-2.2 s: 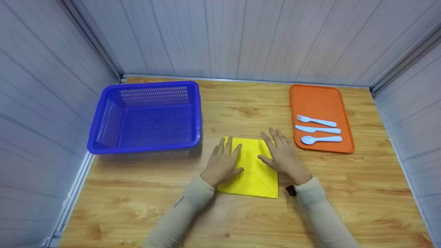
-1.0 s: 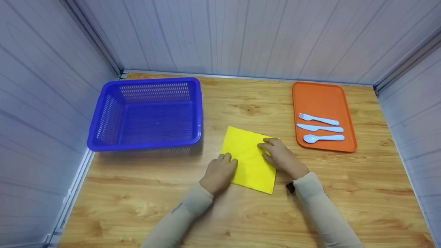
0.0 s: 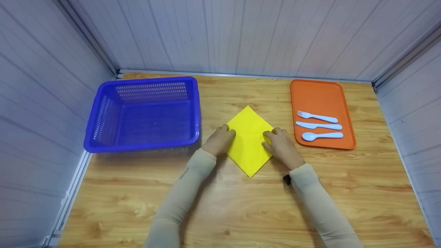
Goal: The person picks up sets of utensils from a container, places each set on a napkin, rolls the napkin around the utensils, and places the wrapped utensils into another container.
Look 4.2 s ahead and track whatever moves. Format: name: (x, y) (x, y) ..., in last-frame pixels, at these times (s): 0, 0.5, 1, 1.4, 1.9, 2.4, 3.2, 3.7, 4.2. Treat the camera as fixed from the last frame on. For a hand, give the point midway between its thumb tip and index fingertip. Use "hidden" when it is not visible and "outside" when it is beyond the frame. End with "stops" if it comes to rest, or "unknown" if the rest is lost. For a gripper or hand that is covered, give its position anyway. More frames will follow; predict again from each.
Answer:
white plastic spoon: (322, 136) (322, 136) (322, 136) (322, 136) (322, 136) (321, 135) (310, 125) (272, 115) (248, 118)
left hand: (227, 137) (227, 138) (234, 135) (267, 137) (294, 143) (295, 145) (264, 138) (232, 144) (233, 146)
right hand: (261, 138) (261, 137) (266, 134) (290, 129) (317, 133) (318, 134) (306, 123) (269, 114) (245, 116)

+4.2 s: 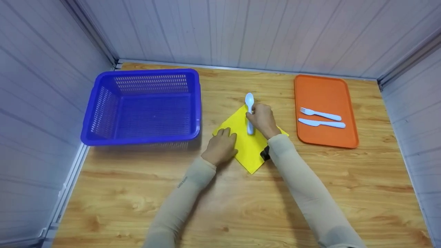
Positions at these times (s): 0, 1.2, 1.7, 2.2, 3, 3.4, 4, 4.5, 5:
white plastic knife: (322, 123) (322, 123) (322, 123) (322, 123) (326, 121) (326, 121) (313, 112) (276, 111) (256, 115)
left hand: (233, 142) (233, 142) (242, 136) (277, 134) (302, 144) (302, 144) (281, 138) (236, 132) (233, 136)
right hand: (247, 112) (241, 115) (250, 111) (294, 110) (319, 122) (320, 121) (306, 114) (271, 110) (254, 117)

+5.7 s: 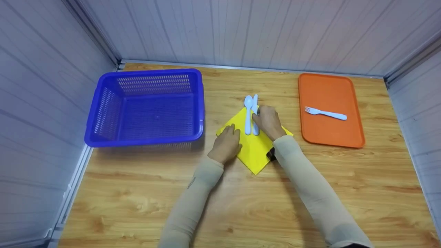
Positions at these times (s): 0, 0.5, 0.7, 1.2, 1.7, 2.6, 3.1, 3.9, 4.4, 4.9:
white plastic fork: (326, 113) (326, 113) (326, 113) (326, 113) (326, 113) (329, 112) (327, 111) (314, 106) (282, 110) (264, 114)
left hand: (237, 136) (237, 136) (237, 136) (236, 135) (259, 130) (306, 144) (305, 144) (266, 134) (238, 132) (235, 135)
right hand: (254, 116) (253, 116) (253, 116) (253, 116) (269, 105) (323, 110) (321, 112) (311, 107) (277, 108) (261, 112)

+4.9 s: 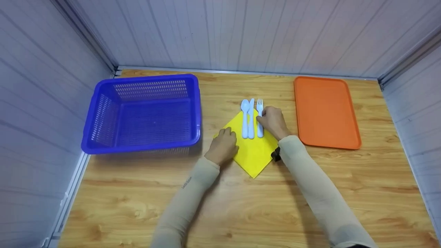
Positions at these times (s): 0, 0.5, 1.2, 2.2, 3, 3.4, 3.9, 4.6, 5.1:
yellow napkin: (252, 141) (252, 141) (252, 141) (252, 141) (251, 139) (251, 139) (252, 132) (252, 128) (251, 127)
left hand: (232, 139) (232, 139) (233, 139) (240, 162) (234, 152) (231, 143) (232, 138) (229, 126) (226, 125)
right hand: (258, 116) (255, 117) (254, 118) (260, 160) (260, 150) (261, 152) (266, 141) (267, 130) (266, 128)

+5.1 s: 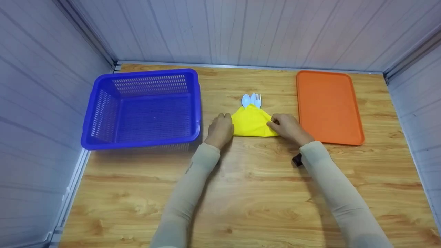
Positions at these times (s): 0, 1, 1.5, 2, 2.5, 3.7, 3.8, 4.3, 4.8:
left hand: (226, 120) (255, 129) (256, 130) (255, 129) (255, 129) (256, 130) (256, 130) (247, 133) (239, 137)
right hand: (267, 124) (267, 123) (269, 121) (269, 121) (274, 128) (260, 118) (259, 118) (256, 121) (250, 128)

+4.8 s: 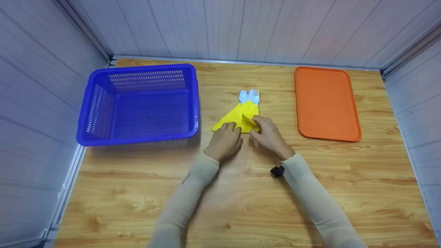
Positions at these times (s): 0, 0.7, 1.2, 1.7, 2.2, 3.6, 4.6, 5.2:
left hand: (238, 133) (244, 135) (241, 137) (240, 135) (228, 126) (230, 124) (245, 122) (251, 125)

